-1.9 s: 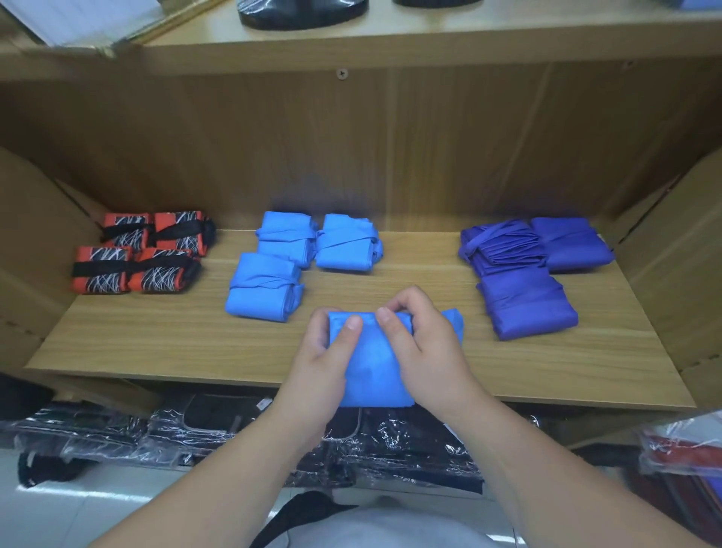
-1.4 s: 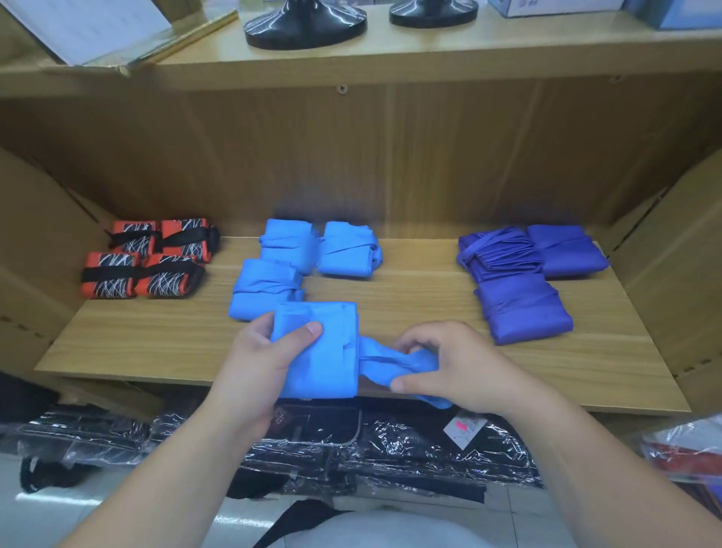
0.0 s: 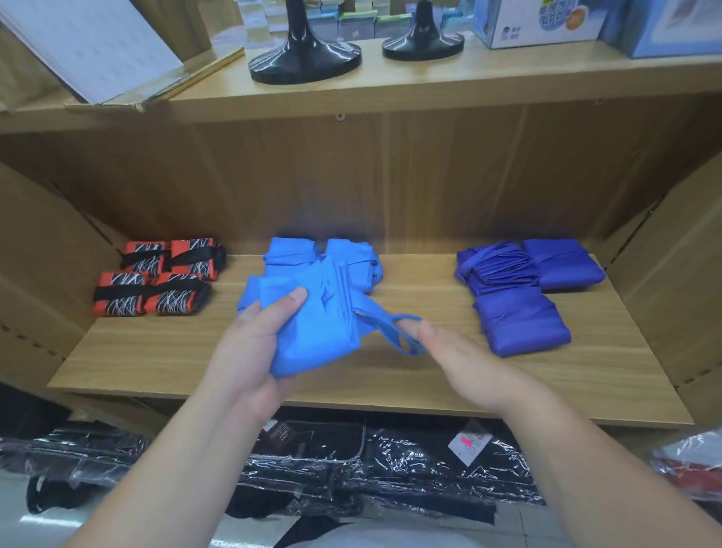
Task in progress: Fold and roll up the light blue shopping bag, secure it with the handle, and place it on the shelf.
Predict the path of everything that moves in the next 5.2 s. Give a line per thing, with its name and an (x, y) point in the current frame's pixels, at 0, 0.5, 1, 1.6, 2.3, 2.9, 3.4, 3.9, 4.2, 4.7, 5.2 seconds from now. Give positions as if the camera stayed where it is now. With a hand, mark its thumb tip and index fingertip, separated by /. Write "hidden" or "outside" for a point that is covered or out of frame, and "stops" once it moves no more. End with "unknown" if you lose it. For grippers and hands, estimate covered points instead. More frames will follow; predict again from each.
light blue shopping bag: (318, 321) (346, 360) (368, 360) (363, 359) (360, 363) (365, 366) (355, 369) (354, 377) (354, 372) (362, 369) (356, 362)
left hand: (305, 294)/(314, 277) (345, 352)/(318, 320) (380, 338)/(378, 354) (353, 335)/(361, 345) (354, 329)/(357, 351) (350, 325)/(350, 344) (339, 326)/(344, 335) (338, 342)/(339, 347) (333, 337)/(341, 343) (340, 333)/(346, 341) (338, 323)/(349, 333)
right hand: (419, 324)/(381, 339) (426, 298)/(382, 326) (366, 341)/(369, 338) (383, 345)/(387, 330) (395, 337)/(393, 342) (403, 335)/(388, 344) (380, 337)/(382, 342) (367, 339)/(360, 333) (365, 337)/(353, 341) (376, 326)/(374, 339) (369, 314)/(370, 321)

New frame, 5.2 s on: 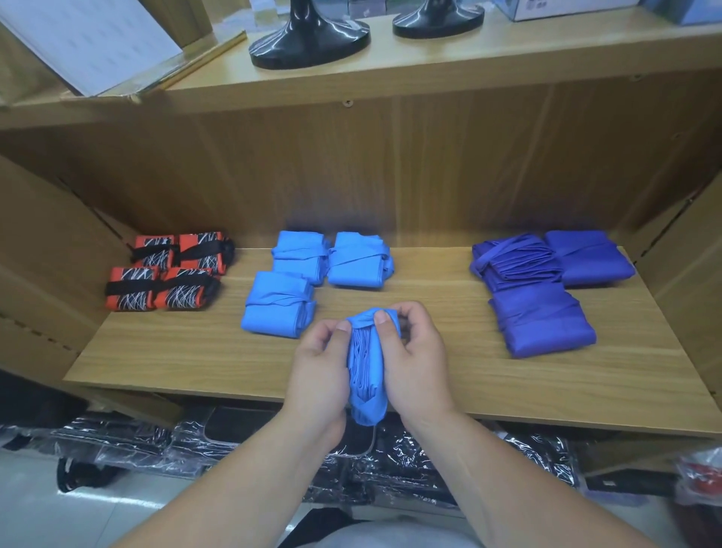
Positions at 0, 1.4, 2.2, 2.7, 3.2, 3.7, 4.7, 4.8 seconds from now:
light blue shopping bag: (365, 364) (372, 366) (378, 351) (388, 350) (392, 343) (405, 339) (393, 348) (394, 347)
left hand: (346, 323)/(357, 334) (374, 337)/(371, 337) (364, 311)/(377, 310) (376, 316)/(378, 319) (378, 310)/(388, 313) (386, 302)/(384, 318) (403, 328)/(379, 283) (402, 334)/(383, 287)
right hand: (379, 313)/(379, 321) (378, 324)/(376, 334) (376, 329)/(391, 318) (398, 333)/(399, 315) (404, 319)/(399, 302) (423, 314)/(420, 299) (408, 315)/(393, 315) (409, 308)/(397, 319)

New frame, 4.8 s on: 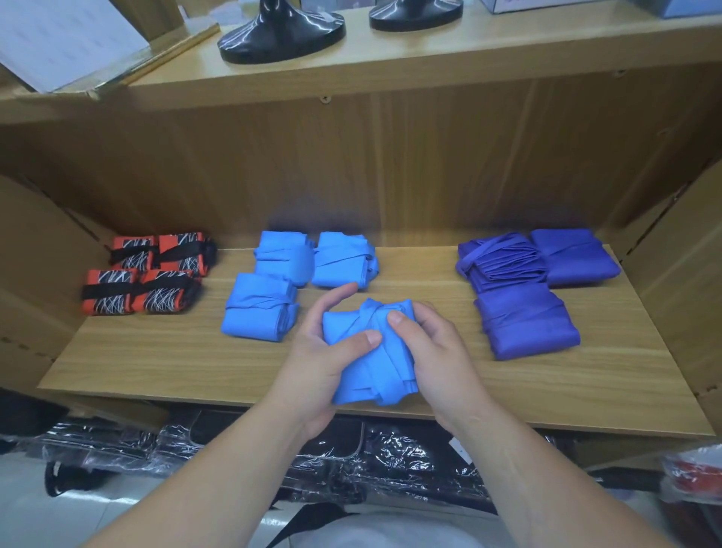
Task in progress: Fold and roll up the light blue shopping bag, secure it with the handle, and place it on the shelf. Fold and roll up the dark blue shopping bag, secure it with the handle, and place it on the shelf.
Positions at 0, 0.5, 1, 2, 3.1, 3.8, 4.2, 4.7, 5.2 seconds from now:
light blue shopping bag: (373, 353) (362, 339) (342, 325) (324, 312) hidden hidden hidden hidden hidden
left hand: (381, 339)/(363, 290) (359, 318)/(340, 305) (269, 309)/(261, 290) (262, 332)/(273, 297) outside outside outside outside outside/(719, 446)
right hand: (388, 312)/(377, 323) (384, 328)/(375, 309) (351, 292)/(362, 270) (326, 327)/(329, 309) outside outside outside outside outside

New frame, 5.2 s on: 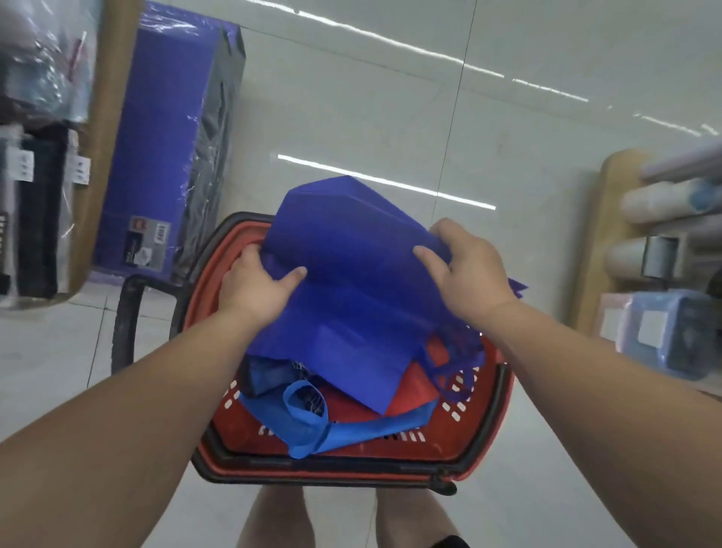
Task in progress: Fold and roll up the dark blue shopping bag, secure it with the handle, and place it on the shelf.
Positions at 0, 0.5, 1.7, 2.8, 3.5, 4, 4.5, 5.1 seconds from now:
dark blue shopping bag: (355, 288) (480, 245) hidden hidden hidden hidden hidden hidden
left hand: (307, 268)/(267, 255) (227, 275)/(186, 247) unknown
right hand: (419, 248)/(428, 250) outside unknown

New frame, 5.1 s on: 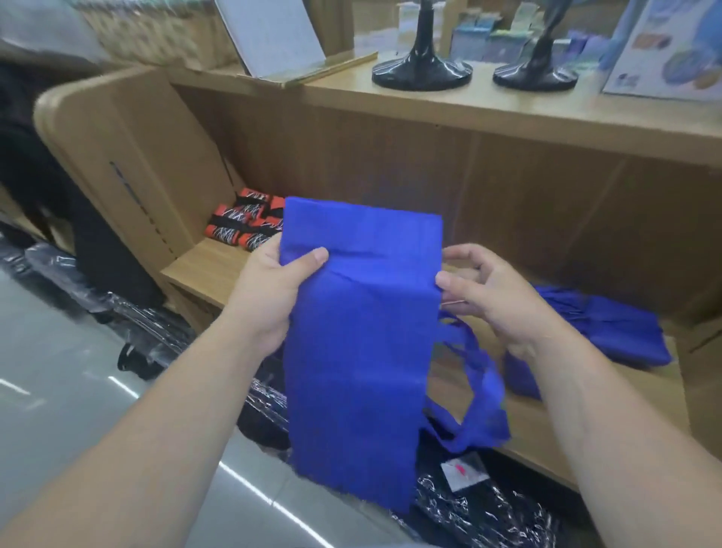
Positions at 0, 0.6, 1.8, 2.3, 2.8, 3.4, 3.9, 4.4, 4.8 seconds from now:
dark blue shopping bag: (359, 350) (347, 289) (350, 321) (352, 316) (345, 330) (341, 328) (345, 326) (437, 389) (474, 406)
left hand: (325, 253)/(327, 233) (268, 285)/(266, 278) (270, 328)/(290, 310) (277, 280)/(277, 282) (277, 283)/(265, 282) (286, 282)/(271, 292) (285, 270)/(283, 272) (376, 335)/(370, 322) (394, 362)/(389, 345)
right hand: (424, 285)/(431, 261) (388, 291)/(394, 289) (412, 395)/(404, 358) (446, 355)/(459, 360) (439, 348)/(456, 359) (384, 334)/(412, 331) (412, 342)/(439, 351) (514, 403)/(546, 410) (547, 434)/(568, 412)

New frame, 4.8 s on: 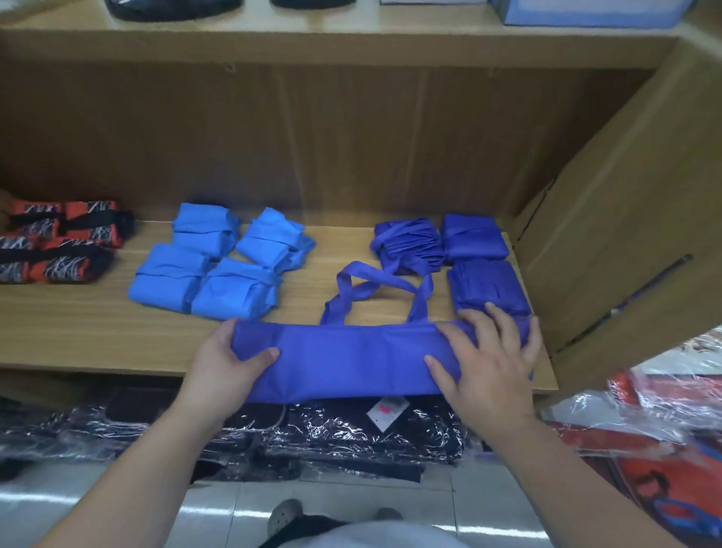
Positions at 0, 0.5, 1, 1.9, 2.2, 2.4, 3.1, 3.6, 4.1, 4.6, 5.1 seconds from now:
dark blue shopping bag: (367, 360) (350, 349) (342, 347) (306, 348) (302, 344) (294, 330) (348, 323) (360, 324) (354, 324) (356, 330) (365, 354)
left hand: (277, 351)/(265, 335) (228, 325)/(233, 309) (236, 330)/(234, 318) (193, 306)/(202, 299) (217, 295)/(211, 283) (196, 271)/(199, 277) (375, 359)/(381, 319) (404, 357)/(400, 338) (394, 373)/(378, 340) (382, 398)/(382, 354) (346, 363)/(349, 341)
right hand: (434, 356)/(445, 330) (409, 375)/(399, 336) (357, 393)/(343, 349) (321, 400)/(313, 346) (315, 399)/(312, 342) (320, 381)/(323, 335) (433, 360)/(421, 306) (424, 350)/(411, 329) (420, 356)/(402, 337) (419, 367)/(400, 350) (384, 379)/(390, 357)

